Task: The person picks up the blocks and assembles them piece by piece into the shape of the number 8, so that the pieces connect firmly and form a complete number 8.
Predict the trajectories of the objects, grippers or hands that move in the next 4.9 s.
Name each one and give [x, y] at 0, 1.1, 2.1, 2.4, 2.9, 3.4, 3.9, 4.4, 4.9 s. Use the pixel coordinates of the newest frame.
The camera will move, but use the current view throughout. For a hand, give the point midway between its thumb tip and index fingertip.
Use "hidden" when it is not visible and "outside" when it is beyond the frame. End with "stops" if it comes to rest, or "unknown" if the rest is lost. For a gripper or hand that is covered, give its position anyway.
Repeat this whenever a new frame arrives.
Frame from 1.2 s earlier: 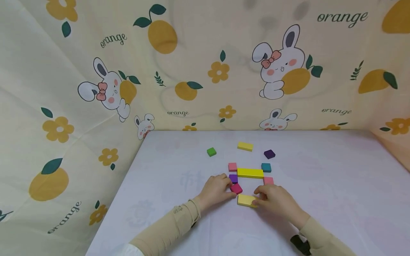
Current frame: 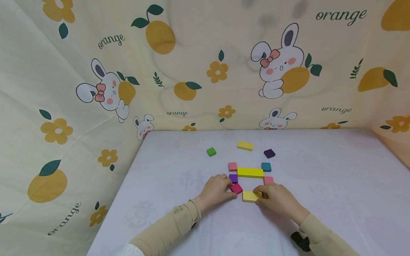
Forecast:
dark purple square block: [269, 153] [269, 153] [269, 153] [269, 154] [269, 154] [263, 156] stops
left hand: [237, 193] [237, 193] [236, 193] [236, 193] [235, 193] [236, 192] [236, 192] [231, 189] [220, 166]
right hand: [259, 197] [257, 193] [276, 150] [276, 150] [275, 151] [269, 154] stops

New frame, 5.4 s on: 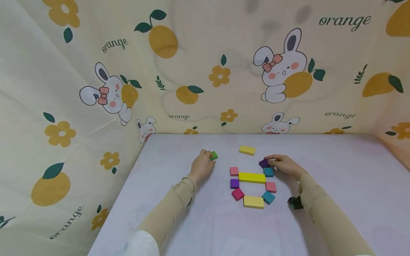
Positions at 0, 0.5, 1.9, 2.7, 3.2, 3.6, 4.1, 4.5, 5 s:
green square block: [213, 155] [213, 155] [221, 156] [234, 160] [237, 162] stops
left hand: [218, 160] [214, 156] [223, 157] [233, 161] stops

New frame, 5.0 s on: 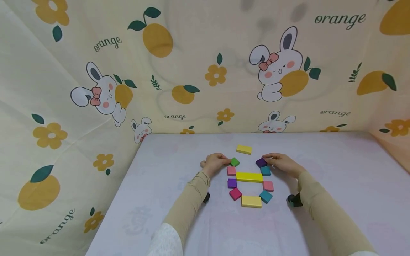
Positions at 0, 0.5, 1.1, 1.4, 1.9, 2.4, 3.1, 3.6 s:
pale yellow rectangular block: [244, 149] [244, 149] [244, 150] [244, 150] [245, 153] [246, 156] stops
right hand: [267, 158] [259, 152] [253, 147] [254, 149] [254, 152] [255, 154] stops

